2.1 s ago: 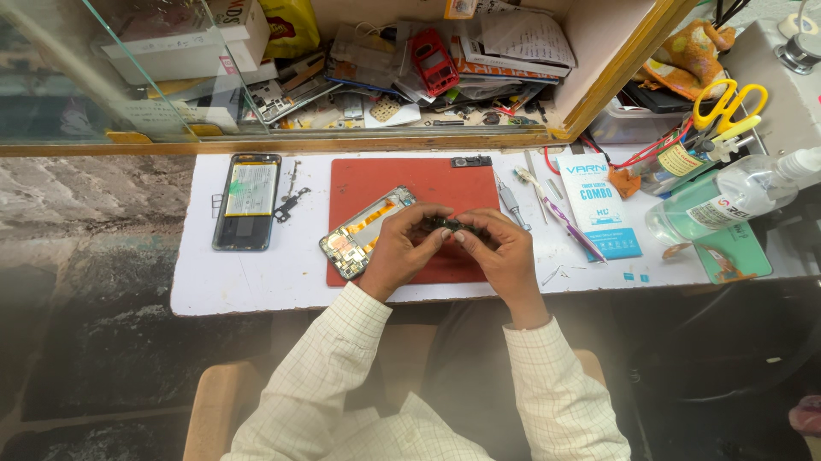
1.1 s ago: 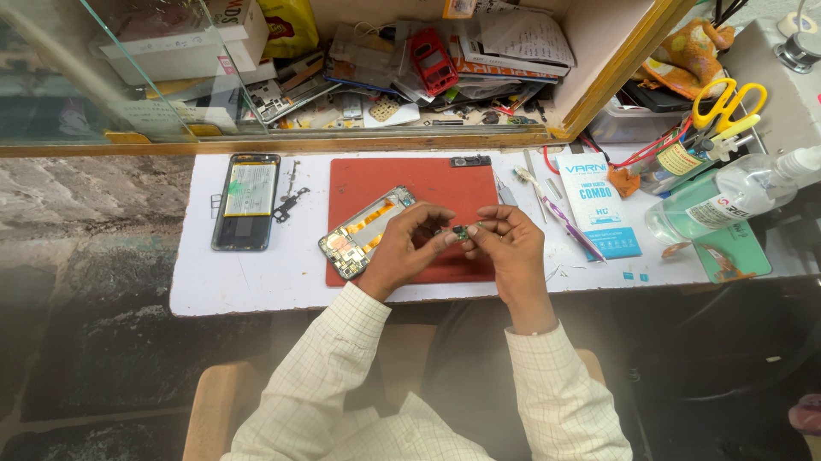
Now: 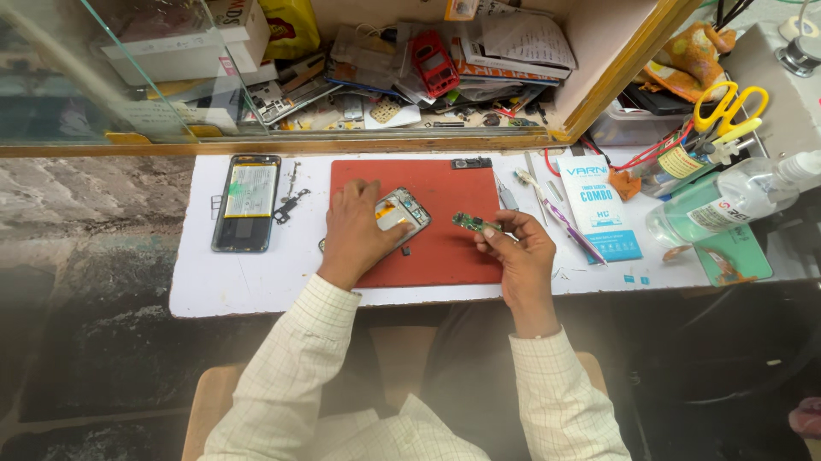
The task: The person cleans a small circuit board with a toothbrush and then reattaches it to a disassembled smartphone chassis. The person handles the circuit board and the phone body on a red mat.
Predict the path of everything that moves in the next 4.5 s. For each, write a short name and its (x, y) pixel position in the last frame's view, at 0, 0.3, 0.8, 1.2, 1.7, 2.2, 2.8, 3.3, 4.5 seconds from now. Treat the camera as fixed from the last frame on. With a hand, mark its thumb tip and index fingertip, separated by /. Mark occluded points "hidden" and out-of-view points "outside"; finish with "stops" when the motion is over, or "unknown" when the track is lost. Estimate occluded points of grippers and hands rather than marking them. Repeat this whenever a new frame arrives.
small green circuit board: (475, 224) (476, 225) (483, 224) (479, 221) (479, 221) (488, 222) (465, 237) (460, 235) (453, 233)
tiny black phone part: (405, 251) (405, 251) (405, 251) (405, 251) (457, 246) (508, 241) (495, 228) (481, 213) (464, 215)
left hand: (408, 229)/(378, 185) (410, 244)/(384, 197) (400, 204)/(373, 171) (399, 200)/(374, 171) (406, 198)/(396, 176) (476, 230)/(467, 217) (460, 225)/(463, 200) (460, 220)/(451, 217) (457, 216)/(457, 209)
right hand: (490, 230)/(497, 214) (486, 230)/(488, 220) (490, 223)/(494, 210) (425, 245)/(432, 232) (430, 244)/(431, 242) (515, 242)/(511, 229) (502, 233)/(500, 220) (486, 218)/(478, 201) (471, 220)/(472, 210)

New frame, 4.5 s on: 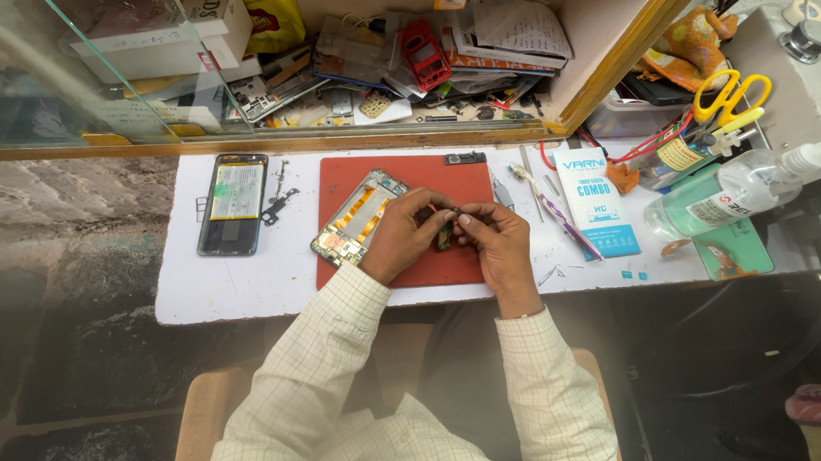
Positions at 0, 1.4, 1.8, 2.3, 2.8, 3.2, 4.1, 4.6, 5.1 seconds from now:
left hand: (449, 215)/(449, 208) (442, 213)/(451, 202) (444, 213)/(447, 200) (445, 217)/(449, 205) (446, 216)/(451, 209) (444, 214)/(449, 208) (445, 214)/(444, 205) (437, 211)/(416, 197) (449, 218)/(444, 208)
right hand: (464, 218)/(465, 208) (456, 223)/(461, 212) (453, 221)/(457, 214) (460, 215)/(460, 205) (466, 210)/(461, 208) (470, 207)/(464, 208) (457, 217)/(452, 213) (481, 207)/(475, 210) (465, 212)/(456, 207)

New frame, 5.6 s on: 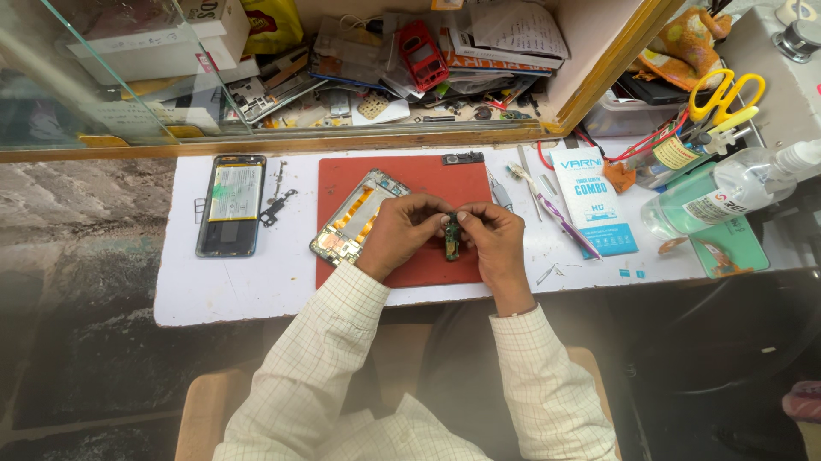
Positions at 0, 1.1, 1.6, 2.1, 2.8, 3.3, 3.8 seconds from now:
small green circuit board: (452, 237) (448, 237) (445, 241) (444, 239) (447, 235) (474, 222) (478, 219)
left hand: (447, 217)/(450, 210) (445, 214)/(444, 212) (443, 216)/(444, 210) (444, 216)/(444, 211) (441, 210)/(439, 205) (426, 205)/(416, 193) (401, 214)/(363, 187)
right hand: (462, 215)/(458, 211) (478, 236)/(477, 214) (460, 224)/(457, 212) (462, 225)/(459, 213) (457, 218)/(453, 214) (481, 227)/(482, 220) (497, 213)/(478, 210)

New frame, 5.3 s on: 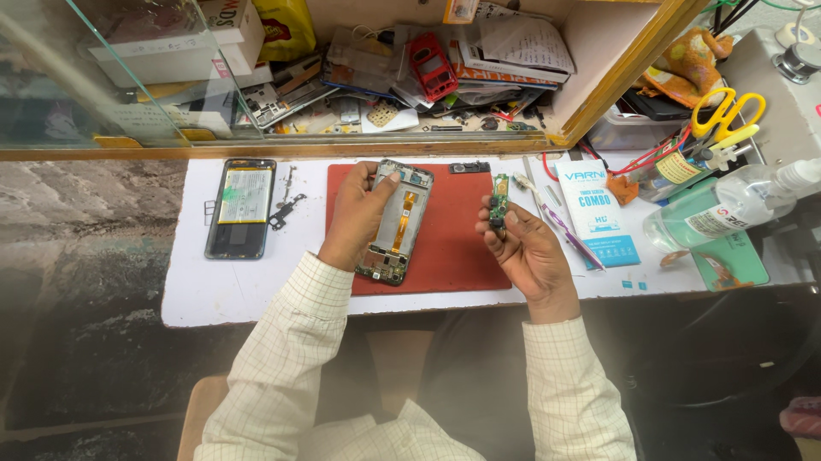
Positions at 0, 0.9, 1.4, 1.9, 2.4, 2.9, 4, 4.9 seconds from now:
small green circuit board: (499, 205) (492, 200) (483, 196) (479, 194) (468, 196) (438, 203) (432, 199) (483, 185)
left hand: (394, 176)/(394, 175) (391, 170)/(389, 164) (394, 172)/(392, 172) (394, 173)/(392, 151) (408, 181)/(416, 186) (417, 188)/(420, 198) (401, 185)/(407, 197) (409, 197)/(400, 178)
right hand: (511, 216)/(493, 200) (492, 220)/(488, 206) (502, 207)/(485, 199) (492, 211)/(482, 199) (483, 213)/(487, 194) (456, 216)/(459, 196) (669, 297)/(614, 286) (487, 193)/(486, 184)

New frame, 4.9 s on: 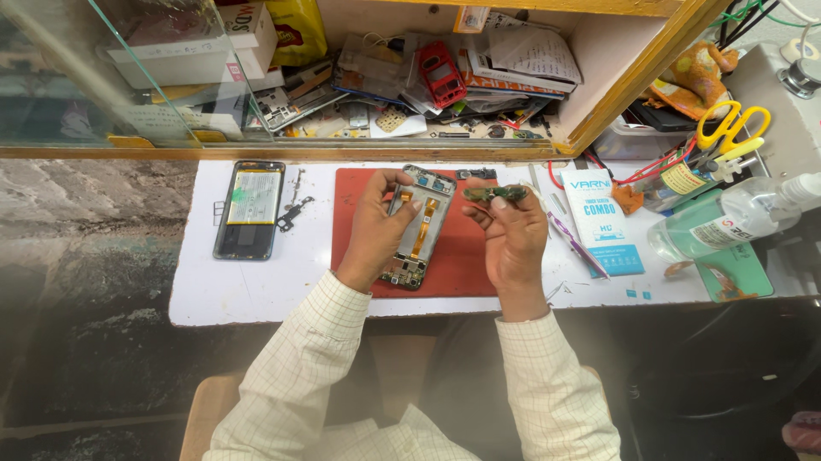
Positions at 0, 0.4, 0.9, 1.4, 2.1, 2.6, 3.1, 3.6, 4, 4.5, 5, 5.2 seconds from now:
small green circuit board: (494, 193) (489, 186) (462, 177) (452, 182) (440, 186) (433, 185) (437, 191) (438, 191) (439, 197) (446, 202) hidden hidden
phone chassis with orange flex cables: (418, 227) (431, 226) (427, 227) (424, 228) (423, 231) (421, 232) (423, 234) (424, 234) (431, 232) (440, 216) (448, 225) (453, 232)
left hand: (420, 204)/(411, 184) (431, 200)/(423, 158) (422, 184)/(425, 175) (417, 185)/(412, 183) (422, 187)/(401, 193) (421, 183)/(427, 181) (416, 186)/(424, 185) (420, 190)/(427, 189) (429, 200)/(437, 191) (433, 204)/(441, 192) (441, 225)/(448, 209) (440, 238)/(448, 221)
right hand: (498, 201)/(497, 192) (501, 189)/(498, 179) (476, 191)/(478, 177) (477, 194)/(474, 181) (456, 205)/(456, 180) (450, 202)/(449, 178) (459, 198)/(461, 181) (457, 198)/(459, 183) (449, 207)/(454, 189) (453, 208)/(457, 189) (457, 224)/(463, 210) (458, 239)/(465, 221)

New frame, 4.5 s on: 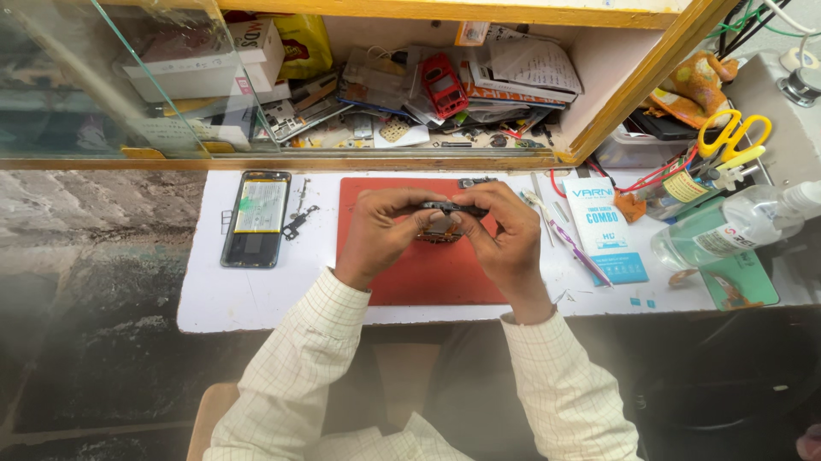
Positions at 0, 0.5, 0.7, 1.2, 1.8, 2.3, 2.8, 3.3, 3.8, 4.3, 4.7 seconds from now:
phone chassis with orange flex cables: (441, 223) (449, 231) (453, 238) (452, 262) (452, 241) (449, 228) (463, 221) (468, 227) (490, 231) (479, 226) (494, 207)
purple and white toothbrush: (567, 238) (567, 238) (567, 238) (567, 238) (567, 238) (560, 230) (587, 242) outside outside outside (506, 425)
left hand: (434, 211)/(442, 199) (442, 232)/(449, 215) (442, 244)/(448, 227) (437, 269)/(443, 250) (438, 248)/(443, 230) (442, 234)/(452, 220) (458, 227)/(469, 211) (464, 231)/(475, 219) (485, 237)/(496, 226) (475, 229)/(487, 219) (498, 214)/(501, 197)
right hand: (454, 215)/(457, 196) (458, 230)/(463, 217) (459, 245)/(465, 227) (449, 266)/(458, 252) (448, 255)/(456, 229) (565, 241)/(567, 228) (577, 237)/(585, 205) outside outside outside (529, 404)/(521, 381)

